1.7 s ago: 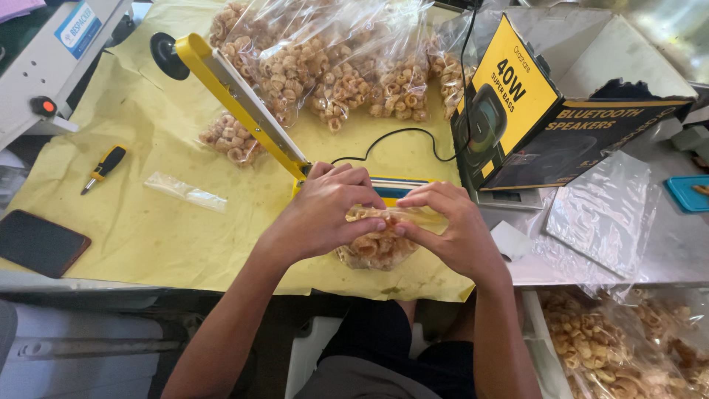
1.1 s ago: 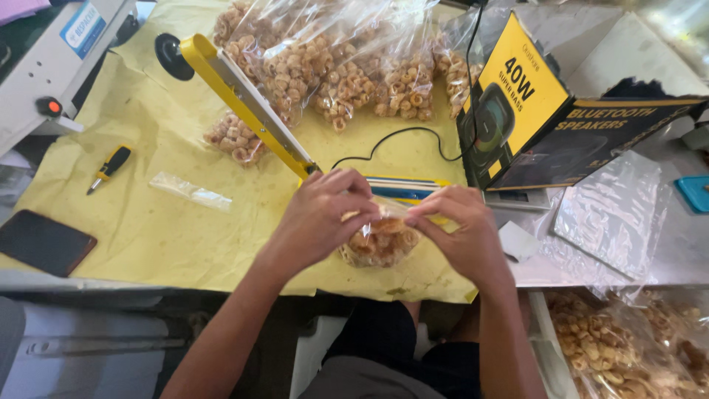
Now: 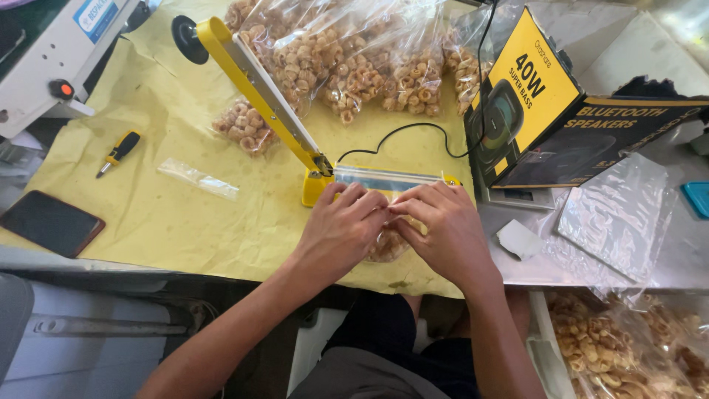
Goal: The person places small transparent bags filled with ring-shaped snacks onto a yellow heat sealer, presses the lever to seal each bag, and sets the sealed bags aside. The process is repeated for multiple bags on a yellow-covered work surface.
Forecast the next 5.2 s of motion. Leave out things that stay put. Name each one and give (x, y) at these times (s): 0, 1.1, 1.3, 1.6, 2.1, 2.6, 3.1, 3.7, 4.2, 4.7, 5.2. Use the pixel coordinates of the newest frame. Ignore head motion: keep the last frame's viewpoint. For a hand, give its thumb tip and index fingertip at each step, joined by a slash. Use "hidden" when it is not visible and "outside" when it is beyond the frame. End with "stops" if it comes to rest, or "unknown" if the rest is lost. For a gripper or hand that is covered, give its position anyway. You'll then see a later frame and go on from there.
left hand: (381, 225)/(380, 218) (362, 218)/(349, 212) (366, 230)/(359, 204) (396, 225)/(384, 217) (403, 181)/(395, 181) (393, 180)/(381, 178) (392, 178)/(382, 175) (398, 187)/(407, 177) (388, 182)/(425, 186) (352, 177)/(384, 181) (279, 79)/(285, 68)
right hand: (394, 227)/(397, 213) (426, 224)/(438, 217) (426, 225)/(434, 219) (429, 225)/(437, 219) (411, 268)/(421, 209) (415, 257)/(415, 238) (417, 254)/(414, 235) (414, 252)/(418, 233) (414, 248)/(417, 230) stops

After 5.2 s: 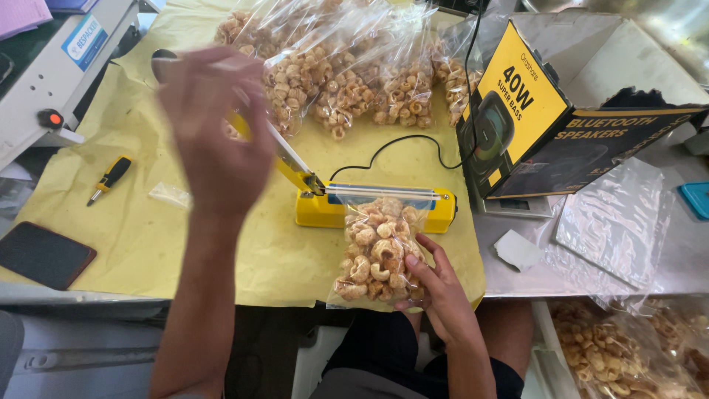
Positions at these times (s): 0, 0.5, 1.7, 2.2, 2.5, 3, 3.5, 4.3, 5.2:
clear bag of ring snacks: (379, 252) (379, 250) (386, 265) (386, 265) (386, 265) (387, 266) (388, 266) (388, 265) (381, 251)
yellow heat sealer's lever with black knob: (264, 137) (311, 117) (378, 188) (378, 187) (378, 187) (378, 188) (378, 187) (377, 187) (285, 115)
left hand: (259, 101)/(264, 90) (293, 38)/(299, 21) (470, 190)/(462, 186) (468, 190)/(461, 186) (469, 191)/(462, 186) (468, 192)/(460, 188) (468, 193)/(462, 187) (467, 193)/(460, 187) (243, 9)/outside

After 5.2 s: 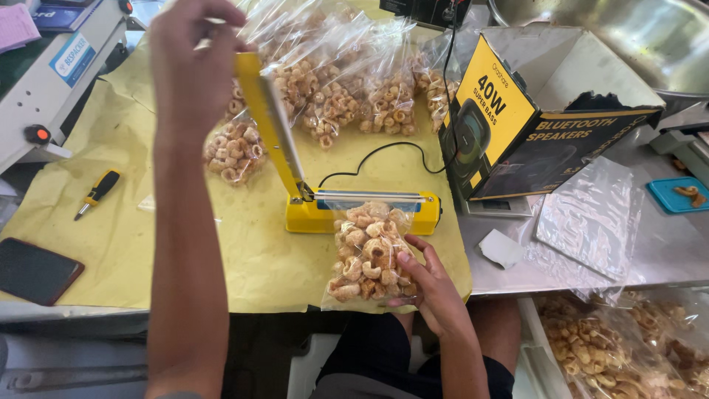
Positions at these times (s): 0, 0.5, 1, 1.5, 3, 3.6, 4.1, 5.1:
yellow heat sealer's lever with black knob: (273, 124) (235, 130) stops
left hand: (230, 25)/(237, 15) (334, 99)/(332, 94) (409, 196)/(408, 188) (413, 188)/(410, 178) (324, 191)/(326, 184) (401, 194)/(397, 187) (415, 197)/(411, 196) (379, 190)/(379, 191)

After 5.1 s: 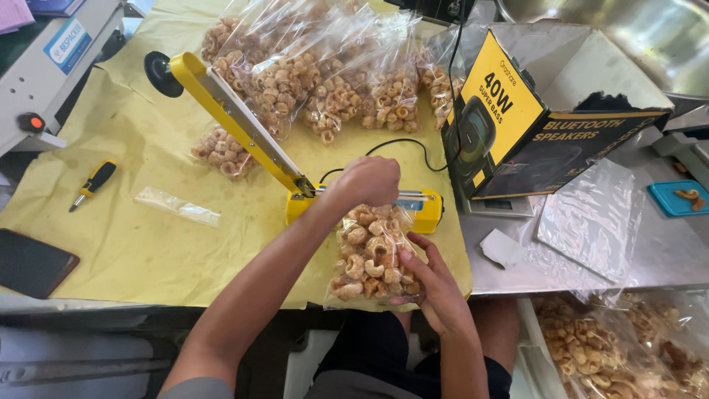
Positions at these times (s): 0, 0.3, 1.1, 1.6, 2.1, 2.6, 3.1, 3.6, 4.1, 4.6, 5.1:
clear bag of ring snacks: (373, 253) (372, 253) (373, 252) (378, 262) (397, 252) (396, 244) (396, 246) (396, 250) (394, 253) (433, 261) (506, 232)
left hand: (382, 187)/(381, 188) (354, 186)/(352, 188) (349, 192)/(345, 188) (363, 192)/(356, 189) (370, 202)/(356, 196) (369, 215)/(362, 212) (368, 217)/(366, 210) (363, 219)/(369, 221) (365, 219)/(367, 221) (429, 256)/(421, 237) (278, 242)/(277, 231)
right hand: (407, 253)/(405, 236) (406, 253)/(405, 238) (408, 257)/(406, 240) (416, 269)/(405, 246) (412, 296)/(425, 237) (459, 247)/(474, 220) (460, 234)/(458, 233) (459, 242)/(459, 231) (458, 236)/(453, 241) (411, 297)/(433, 257) (518, 244)/(513, 231)

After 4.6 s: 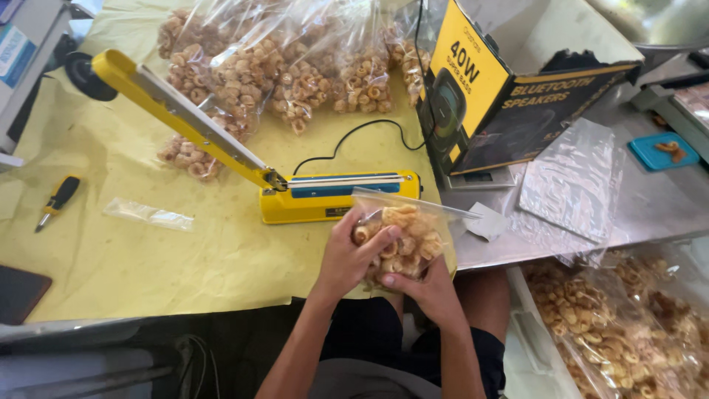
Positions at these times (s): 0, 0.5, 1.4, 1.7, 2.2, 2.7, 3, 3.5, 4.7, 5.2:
clear bag of ring snacks: (403, 238) (476, 200) hidden hidden hidden hidden hidden hidden hidden hidden
clear bag of ring snacks: (304, 88) (304, 88) (304, 88) (304, 88) (253, 36) (349, 201) (344, 240) stops
left hand: (396, 234)/(388, 216) (244, 241)/(241, 230) (321, 246)/(321, 249) (321, 250)/(321, 253) (308, 229)/(308, 232) (351, 236)/(304, 177) (355, 250)/(337, 212) (313, 219)/(328, 216) (337, 231)/(338, 225) (310, 215)/(322, 220)
right hand: (386, 278)/(405, 235) (487, 210)/(484, 198) (330, 103)/(334, 106) (343, 57)/(362, 68) outside (380, 69)/(373, 77) (400, 165)/(387, 154) (400, 197)/(392, 194) (375, 223)/(378, 217) (402, 203)/(390, 211)

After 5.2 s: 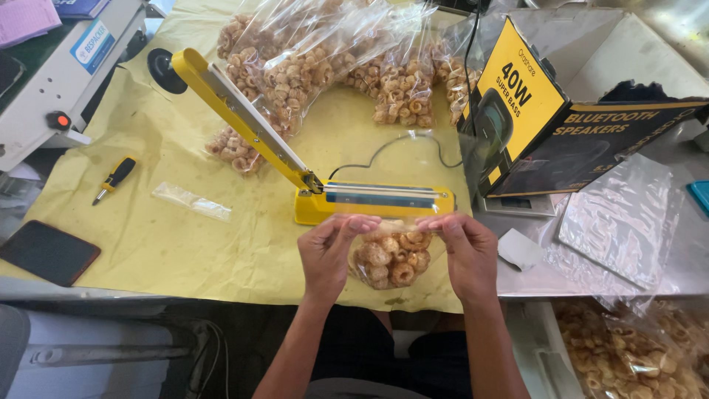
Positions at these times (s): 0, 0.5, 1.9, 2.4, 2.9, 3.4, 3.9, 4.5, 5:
left hand: (356, 220)/(366, 226) (340, 221)/(350, 227) (341, 233)/(335, 217) (346, 240)/(337, 213) (350, 245)/(343, 228) (384, 243)/(377, 232) (385, 234)/(378, 230) (383, 201)/(375, 197) (377, 188)/(374, 181)
right hand: (447, 221)/(434, 227) (460, 220)/(449, 225) (465, 227)/(475, 212) (446, 230)/(454, 210) (437, 241)/(439, 222) (438, 240)/(443, 228) (395, 311)/(406, 236) (404, 284)/(397, 253) (412, 257)/(402, 240)

